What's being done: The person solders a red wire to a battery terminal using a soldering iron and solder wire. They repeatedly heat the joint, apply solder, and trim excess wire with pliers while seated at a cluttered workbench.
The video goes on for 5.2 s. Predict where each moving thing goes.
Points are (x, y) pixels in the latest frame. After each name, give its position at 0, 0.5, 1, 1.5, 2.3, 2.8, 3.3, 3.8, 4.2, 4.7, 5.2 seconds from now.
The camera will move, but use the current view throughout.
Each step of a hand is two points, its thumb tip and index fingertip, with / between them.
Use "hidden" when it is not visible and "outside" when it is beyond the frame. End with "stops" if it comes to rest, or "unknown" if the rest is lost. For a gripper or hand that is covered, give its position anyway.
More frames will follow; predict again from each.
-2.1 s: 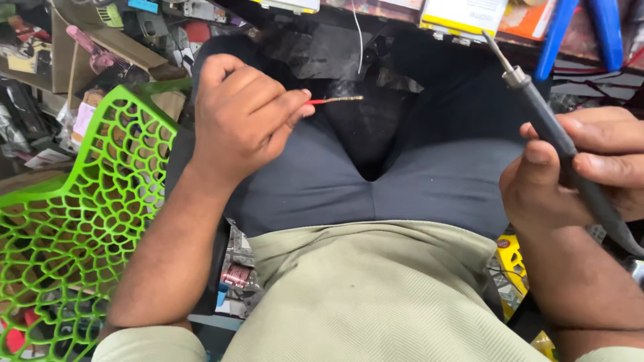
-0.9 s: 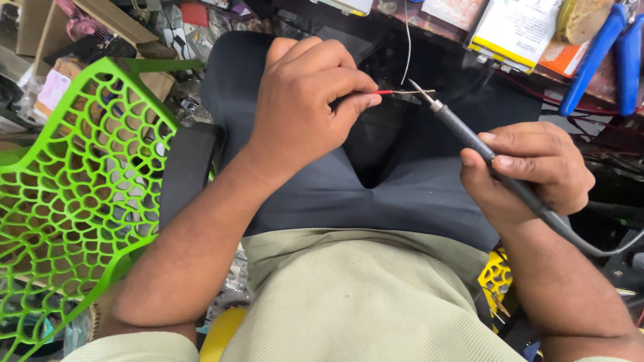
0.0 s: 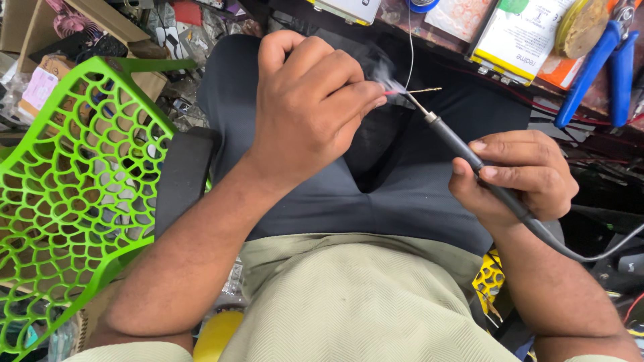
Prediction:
grey soldering iron: (466, 154) (483, 147) (486, 143) (493, 134) (543, 89) (542, 88) (541, 86) (544, 84) (551, 72) (556, 47) (573, 32)
short red wire with stripped end: (390, 94) (415, 88) (423, 86) (430, 74) (493, 19) (490, 18) (485, 17) (483, 17) outside outside outside
left hand: (382, 98)/(374, 98) (402, 95)/(398, 91) (413, 92)/(405, 92) (418, 81)/(409, 80) (479, 28)/(475, 24) (477, 27)/(477, 20) (474, 27)/(470, 20) (473, 24)/(468, 20) (472, 8)/(464, 5) outside outside
right hand: (452, 154)/(492, 168) (470, 149)/(510, 161) (474, 143)/(513, 154) (477, 138)/(516, 149) (527, 92)/(571, 98) (525, 92)/(568, 98) (526, 90)/(567, 96) (529, 88)/(570, 96) (533, 77)/(578, 85) (537, 55)/(588, 61) (550, 41)/(607, 45)

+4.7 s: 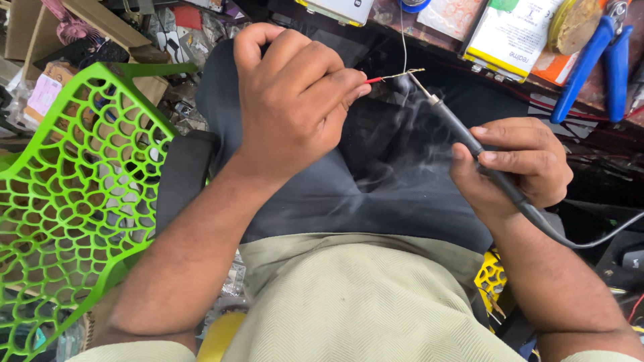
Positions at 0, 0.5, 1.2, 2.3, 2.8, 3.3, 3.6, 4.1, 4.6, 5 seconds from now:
grey soldering iron: (467, 138) (477, 129) (482, 124) (499, 121) (519, 112) (522, 114) (523, 117) (538, 121) (542, 123) (520, 144)
short red wire with stripped end: (372, 80) (381, 68) (386, 61) (411, 63) (423, 60) (429, 61) (420, 62) (419, 78) (424, 79) (419, 90)
left hand: (363, 84)/(358, 82) (369, 67)/(369, 67) (376, 63)/(374, 59) (404, 67)/(401, 64) (410, 65)/(409, 59) (414, 66)/(414, 65) (411, 67)/(405, 67) (409, 84)/(404, 80) (417, 84)/(408, 86) (411, 97)/(400, 99)
right hand: (454, 141)/(491, 155) (462, 132)/(502, 146) (466, 127)/(508, 138) (481, 125)/(525, 135) (497, 116)/(545, 126) (502, 118)/(549, 128) (506, 120)/(553, 133) (521, 126)/(566, 138) (524, 128)/(569, 141) (506, 142)/(548, 155)

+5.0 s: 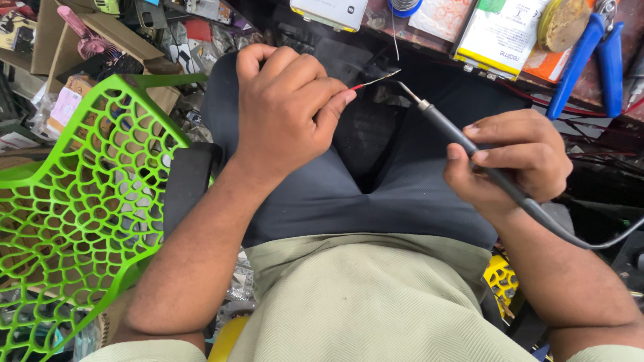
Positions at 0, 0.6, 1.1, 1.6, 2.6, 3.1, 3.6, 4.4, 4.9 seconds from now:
grey soldering iron: (462, 140) (448, 143) (433, 154) (472, 138) hidden hidden hidden hidden hidden
short red wire with stripped end: (357, 87) (359, 93) (359, 103) (359, 109) (396, 146) (411, 132) (438, 142) (415, 147) (410, 114)
left hand: (350, 95)/(339, 97) (351, 100)/(340, 102) (350, 110)/(339, 112) (354, 114)/(342, 117) (389, 156)/(377, 151) (403, 142)/(391, 138) (426, 147)/(418, 142) (413, 156)/(408, 146) (404, 120)/(404, 107)
right hand: (451, 139)/(486, 150) (435, 140)/(469, 155) (419, 151)/(451, 167) (458, 149)/(503, 157) unknown

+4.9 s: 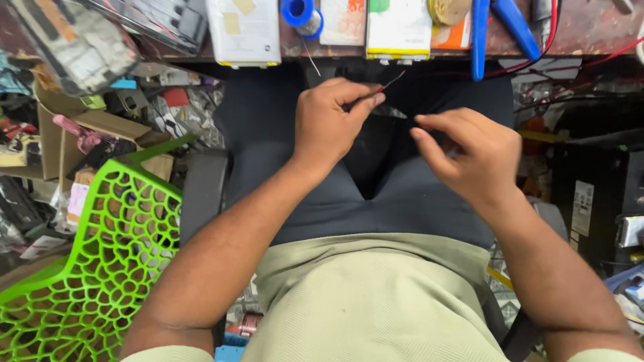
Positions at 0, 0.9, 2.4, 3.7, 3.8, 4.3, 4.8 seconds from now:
short red wire with stripped end: (381, 89) (389, 84) (383, 77) (379, 71) stops
left hand: (378, 96)/(375, 86) (385, 89)/(383, 83) (382, 81)/(379, 76) (377, 75)/(376, 68) (376, 75)/(375, 68) (379, 73)/(380, 64) (382, 75)/(381, 67)
right hand: (417, 128)/(423, 117) (391, 156)/(385, 128) stops

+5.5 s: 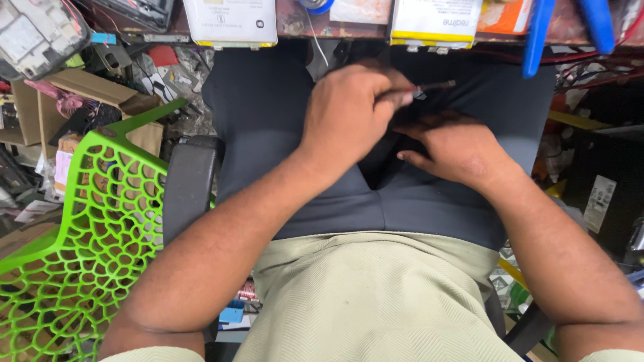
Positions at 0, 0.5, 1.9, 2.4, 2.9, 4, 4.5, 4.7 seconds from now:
short red wire with stripped end: (416, 89) (390, 56) (404, 59) (413, 57) (409, 59) (420, 114) (412, 98) (412, 96)
left hand: (411, 95)/(408, 87) (398, 71)/(389, 63) (399, 68)/(392, 57) (406, 68)/(400, 52) (401, 71)/(397, 60) (417, 124)/(412, 115) (415, 108)/(407, 98) (414, 108)/(405, 98)
right hand: (404, 157)/(403, 127) (455, 99)/(465, 90) (441, 52)/(464, 30) (448, 50)/(466, 32) (448, 56)/(465, 36) (488, 37)/(500, 26) (588, 21)/(601, 12) (624, 25)/(636, 5)

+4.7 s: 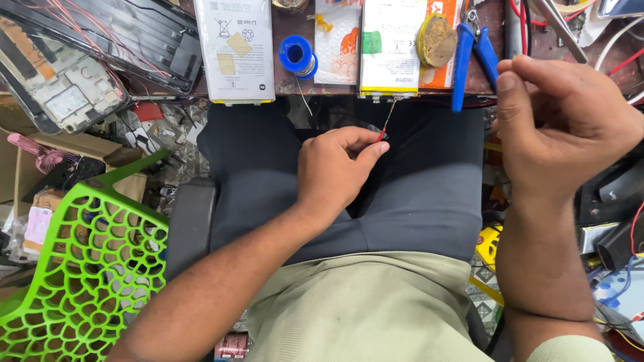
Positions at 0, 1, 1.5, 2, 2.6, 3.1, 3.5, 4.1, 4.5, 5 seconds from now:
grey soldering iron: hidden hidden hidden hidden (583, 150) (513, 134) (488, 133) (481, 132) stops
short red wire with stripped end: (381, 136) (382, 127) (383, 121) (383, 128) (390, 134) stops
left hand: (384, 145)/(376, 138) (383, 134)/(374, 129) (384, 126)/(377, 123) (384, 135)/(376, 131) (394, 141)/(384, 138) stops

